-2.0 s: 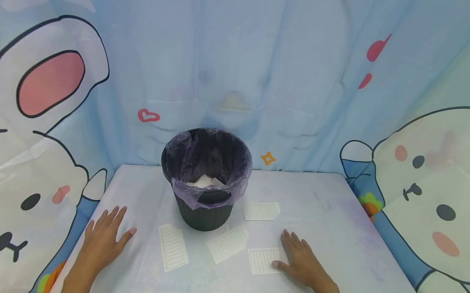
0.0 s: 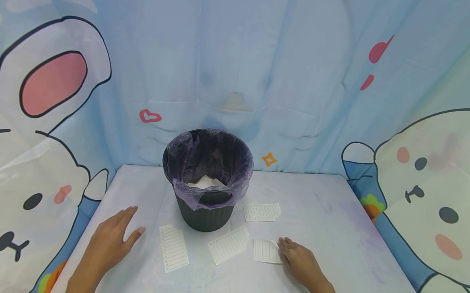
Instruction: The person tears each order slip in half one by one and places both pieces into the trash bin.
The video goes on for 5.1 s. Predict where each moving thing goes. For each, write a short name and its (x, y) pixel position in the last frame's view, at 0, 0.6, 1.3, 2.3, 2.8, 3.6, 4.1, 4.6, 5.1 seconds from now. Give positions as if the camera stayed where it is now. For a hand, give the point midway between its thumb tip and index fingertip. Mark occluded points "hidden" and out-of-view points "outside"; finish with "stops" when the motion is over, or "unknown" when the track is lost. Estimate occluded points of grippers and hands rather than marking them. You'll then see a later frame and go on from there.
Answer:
white lined order slip: (269, 251) (257, 244) (221, 268) (219, 256) (220, 254) (218, 256) (217, 256) (218, 261) (219, 264)
left hand: (157, 217) (182, 223) (227, 242) (231, 253) (231, 254) (231, 251) (227, 249) stops
right hand: (290, 245) (281, 237) (247, 247) (241, 250) (243, 241) (232, 248) stops

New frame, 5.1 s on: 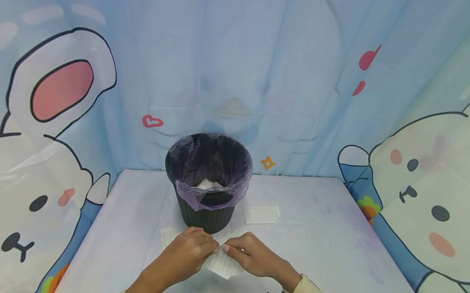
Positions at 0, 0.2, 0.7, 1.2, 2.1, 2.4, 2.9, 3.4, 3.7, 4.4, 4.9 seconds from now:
white lined order slip: (221, 263) (221, 263) (222, 263) (221, 262) (222, 263) (222, 263) (228, 257) (227, 255) (228, 254) (229, 252) (230, 249)
right hand: (235, 248) (236, 248) (235, 247) (235, 247) (235, 246) (235, 246) (242, 242) (242, 241) (243, 240) (244, 238) (246, 235)

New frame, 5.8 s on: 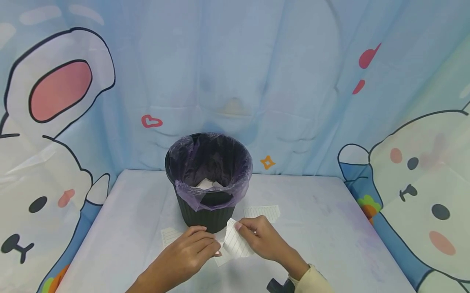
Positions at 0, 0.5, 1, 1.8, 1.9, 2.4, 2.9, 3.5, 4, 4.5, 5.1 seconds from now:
white lined order slip: (234, 243) (237, 238) (239, 237) (245, 232) (245, 232) (250, 227) (243, 190) (227, 171) (225, 166) (209, 183) hidden
left hand: (234, 249) (235, 250) (234, 250) (234, 250) (234, 250) (225, 232) (206, 194) (207, 167) (212, 165) (215, 168) (213, 172)
right hand: (250, 229) (256, 225) (256, 223) (259, 222) (259, 223) (262, 216) (260, 183) (243, 164) (239, 159) (237, 162) (260, 160)

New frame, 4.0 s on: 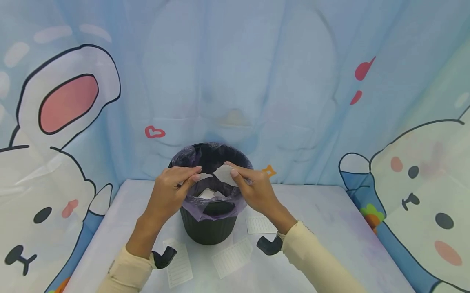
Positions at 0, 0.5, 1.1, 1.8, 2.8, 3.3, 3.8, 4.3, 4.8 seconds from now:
white lined order slip: (227, 174) (212, 191) hidden hidden hidden hidden hidden hidden hidden
white lined order slip: (261, 224) (261, 224) (261, 224) (261, 224) (261, 224) (264, 225) (264, 228) (267, 222) (245, 233)
left hand: (214, 174) (218, 177) (216, 180) (204, 194) (188, 214) (189, 217) (191, 219) (198, 220) (213, 232)
right hand: (241, 168) (239, 170) (261, 168) (281, 198) (277, 224) (279, 227) (282, 227) (285, 225) (262, 243)

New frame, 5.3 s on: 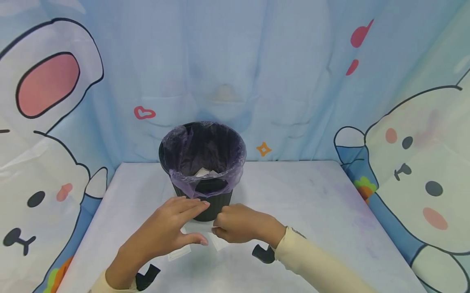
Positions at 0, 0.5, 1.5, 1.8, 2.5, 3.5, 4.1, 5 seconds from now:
white lined order slip: (201, 226) (202, 227) (201, 222) (200, 222) (200, 222) (207, 230) (208, 230) (212, 232)
left hand: (222, 222) (219, 229) (212, 220) (213, 219) stops
right hand: (234, 231) (230, 231) (218, 218) (217, 217) (219, 218) (222, 219) (223, 217) (224, 215)

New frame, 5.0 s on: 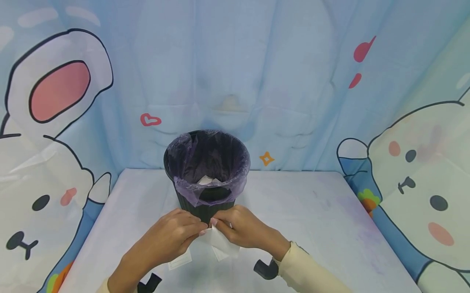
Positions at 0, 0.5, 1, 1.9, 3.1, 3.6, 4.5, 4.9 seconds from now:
white lined order slip: (216, 240) (216, 240) (217, 239) (218, 238) (220, 236) (221, 235) (223, 232) (224, 231)
right hand: (227, 223) (228, 222) (228, 220) (228, 219) (231, 217) (231, 216) (234, 214) (236, 214)

